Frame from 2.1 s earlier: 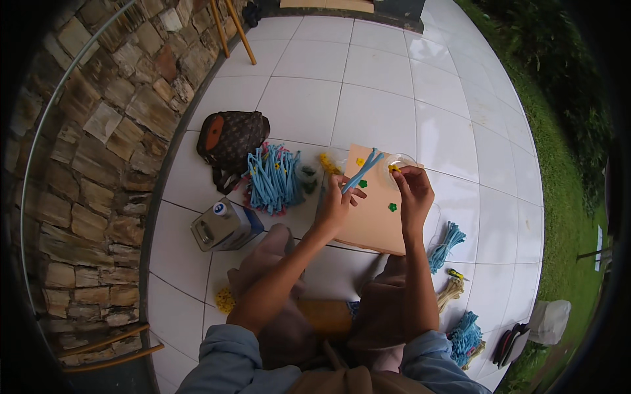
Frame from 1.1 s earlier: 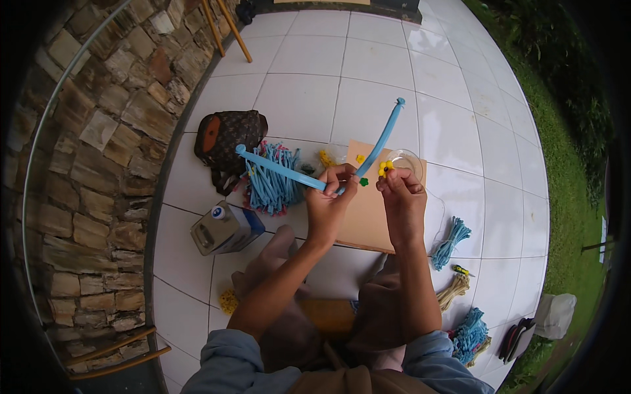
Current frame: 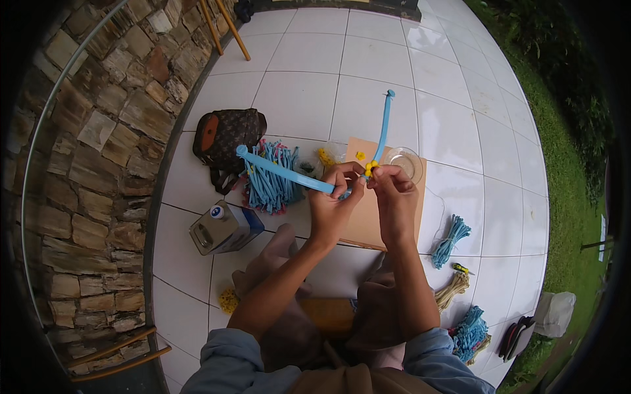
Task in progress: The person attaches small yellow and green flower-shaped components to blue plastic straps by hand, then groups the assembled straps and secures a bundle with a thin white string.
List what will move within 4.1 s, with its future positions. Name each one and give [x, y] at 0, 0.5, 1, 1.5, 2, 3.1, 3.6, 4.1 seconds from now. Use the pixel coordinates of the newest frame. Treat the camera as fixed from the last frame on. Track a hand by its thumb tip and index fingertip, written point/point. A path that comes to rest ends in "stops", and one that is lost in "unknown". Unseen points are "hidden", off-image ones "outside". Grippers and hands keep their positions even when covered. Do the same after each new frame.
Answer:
blue plastic strap pair: [346, 193] [349, 192] [359, 193] [346, 191] [333, 190] [332, 172] [279, 177] [313, 166]
yellow plastic flower: [371, 168] [373, 171] [369, 172] [365, 174] [353, 180] [361, 177] [299, 199] hidden
left hand: [363, 180]/[358, 176] [368, 180]/[346, 191] [377, 182]/[354, 194] [365, 181]/[341, 193] [349, 187]/[326, 194] [321, 170]/[338, 195] [273, 153]/[287, 143] [312, 170]/[320, 157]
right hand: [377, 169]/[376, 169] [381, 171]/[380, 174] [383, 171]/[384, 182] [376, 164]/[374, 178] [361, 167]/[361, 185] [365, 173]/[363, 176] [362, 182]/[355, 168] [365, 157]/[359, 142]

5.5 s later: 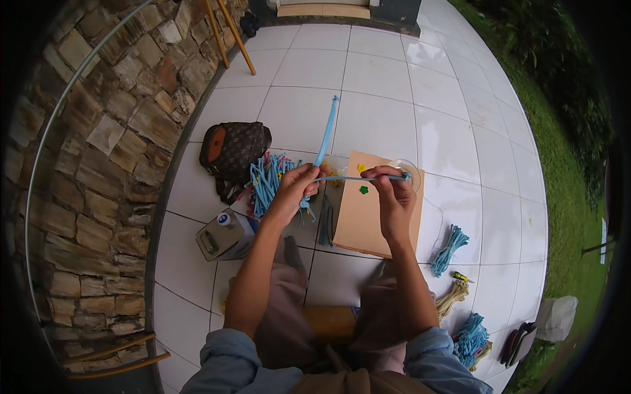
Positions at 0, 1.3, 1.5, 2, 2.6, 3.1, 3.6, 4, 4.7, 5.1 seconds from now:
blue plastic strap pair: [315, 175] [308, 172] [318, 175] [340, 169] [330, 170] [301, 165] [299, 182] [302, 179] [316, 171] [306, 235]
yellow plastic flower: hidden hidden hidden hidden hidden [318, 192] [310, 182] hidden hidden hidden
left hand: [318, 169]/[325, 176] [311, 163]/[321, 173] [321, 166]/[326, 176] [340, 165]/[337, 176] [327, 167]/[325, 178] [298, 149]/[275, 136] [289, 182]/[290, 150] [295, 186]/[289, 174] [278, 160]/[282, 164] [279, 153]/[295, 168]
right hand: [380, 177]/[374, 168] [365, 196]/[358, 191] [409, 175]/[406, 173] [396, 169]/[399, 154] [397, 175]/[397, 168] [341, 197]/[357, 166] [319, 202]/[322, 172] [348, 193]/[351, 174] [341, 172]/[337, 169] [323, 225]/[318, 227]

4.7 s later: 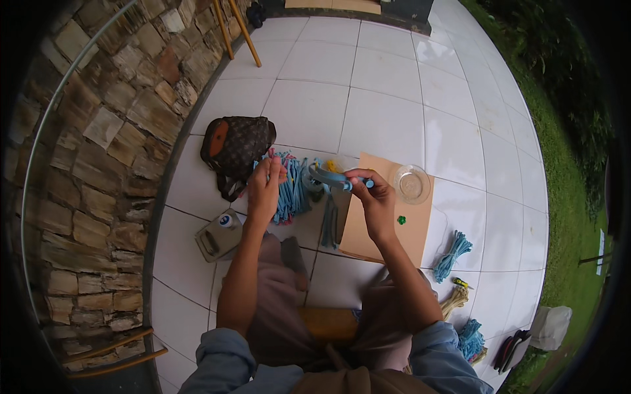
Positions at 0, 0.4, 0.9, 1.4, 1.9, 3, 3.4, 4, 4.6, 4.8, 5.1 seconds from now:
blue plastic strap pair: [327, 177] [314, 245] [316, 210] [311, 188] [336, 193] [310, 179] [328, 182] [328, 178] [330, 179] [336, 185] [362, 182]
green plastic flower: [373, 195] [373, 195] [373, 195] [373, 195] [373, 195] [373, 195] [373, 198] [356, 185] [358, 183] [373, 181] [389, 180]
left hand: [287, 164]/[290, 167] [287, 154]/[303, 170] [310, 195]/[297, 217] [309, 170]/[318, 165] [334, 190]/[340, 189] [309, 158]/[315, 175] [333, 162]/[335, 179] [354, 176]/[333, 178] [352, 179]/[333, 178] [347, 167]/[339, 182] [362, 178]/[369, 191]
right hand: [354, 180]/[349, 176] [332, 236]/[327, 237] [335, 208]/[330, 205] [335, 253]/[325, 231] [384, 171]/[373, 164] [382, 199]/[380, 189] [373, 201]/[375, 194] [362, 194]/[366, 174] [362, 193]/[364, 185] [375, 185]/[383, 179] [394, 181]/[395, 180]

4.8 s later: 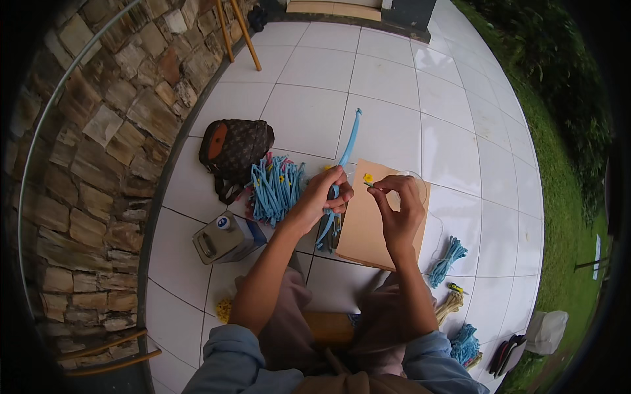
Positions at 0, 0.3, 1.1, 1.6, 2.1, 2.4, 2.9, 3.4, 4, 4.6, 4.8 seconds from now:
blue plastic strap pair: [334, 189] [360, 186] [366, 188] [365, 188] [372, 187] [372, 188] [351, 180] [248, 170] [273, 180] [281, 187] [281, 187]
green plastic flower: [372, 185] [388, 184] [377, 178] [375, 179] [386, 180] [389, 181] [376, 174] hidden hidden hidden hidden
left hand: [346, 172]/[337, 186] [361, 182]/[367, 195] [366, 190]/[366, 200] [363, 188]/[366, 200] [368, 189]/[369, 199] [370, 193]/[369, 203] [348, 198]/[343, 187] [256, 167]/[236, 149] [274, 183]/[272, 180] [320, 233]/[323, 231] [321, 226]/[324, 229]
right hand: [373, 190]/[381, 183] [391, 186]/[393, 185] [381, 182]/[383, 183] [374, 182]/[379, 180] [375, 182]/[377, 186] [379, 180]/[382, 190] [384, 169]/[371, 174] [314, 173]/[322, 156] [276, 195]/[285, 182] [327, 233]/[342, 226] [319, 230]/[326, 227]

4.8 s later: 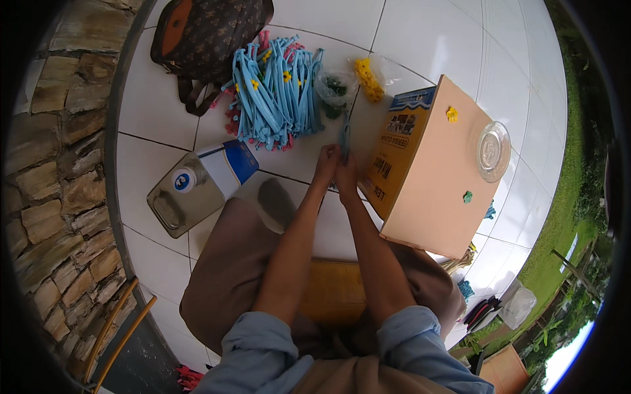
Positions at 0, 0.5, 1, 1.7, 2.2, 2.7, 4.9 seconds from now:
blue plastic strap pair: [345, 140] [528, 161] [542, 239] [506, 296] [516, 314] [514, 295] [497, 214]
green plastic flower: [467, 197] [467, 197] hidden hidden hidden hidden [509, 242]
left hand: [338, 146]/[341, 147] [461, 132]/[428, 88] [470, 191]/[519, 160] [460, 221]/[473, 206] [506, 236]/[464, 233] [497, 235]/[489, 229] [493, 207]/[471, 186]
right hand: [336, 152]/[345, 146] [469, 177]/[466, 132] [501, 234]/[484, 230] [511, 267]/[527, 251] [527, 284]/[563, 217] [554, 253]/[551, 251] [487, 224]/[512, 219]

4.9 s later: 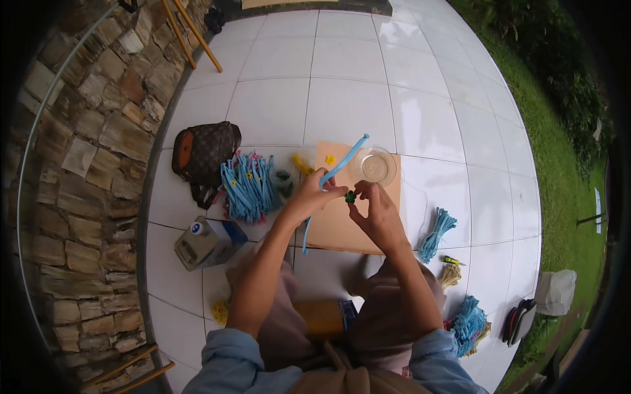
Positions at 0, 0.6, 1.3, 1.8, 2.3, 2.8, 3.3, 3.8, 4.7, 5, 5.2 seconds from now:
blue plastic strap pair: [321, 184] [308, 184] [338, 180] [337, 180] [336, 178] [347, 182] [317, 186] [267, 190] [271, 196] [272, 189] [256, 183]
green plastic flower: [350, 197] [339, 191] [346, 175] [344, 174] [342, 173] [348, 177] [316, 189] [291, 198] hidden hidden hidden
left hand: [348, 190]/[332, 187] [334, 188]/[319, 185] [336, 181]/[342, 190] [336, 180]/[337, 191] [335, 178]/[341, 189] [342, 182]/[346, 197] [302, 172]/[313, 182] [233, 160]/[254, 153] [290, 199]/[279, 190] [287, 185]/[269, 189] [273, 172]/[258, 181]
right hand: [356, 203]/[363, 189] [349, 199]/[348, 194] [356, 177]/[352, 178] [354, 177]/[349, 176] [357, 174]/[373, 159] [355, 170]/[385, 155] [336, 161]/[370, 136] [300, 196]/[310, 175] [346, 159]/[350, 144] [363, 156]/[376, 133] [352, 148]/[357, 130]

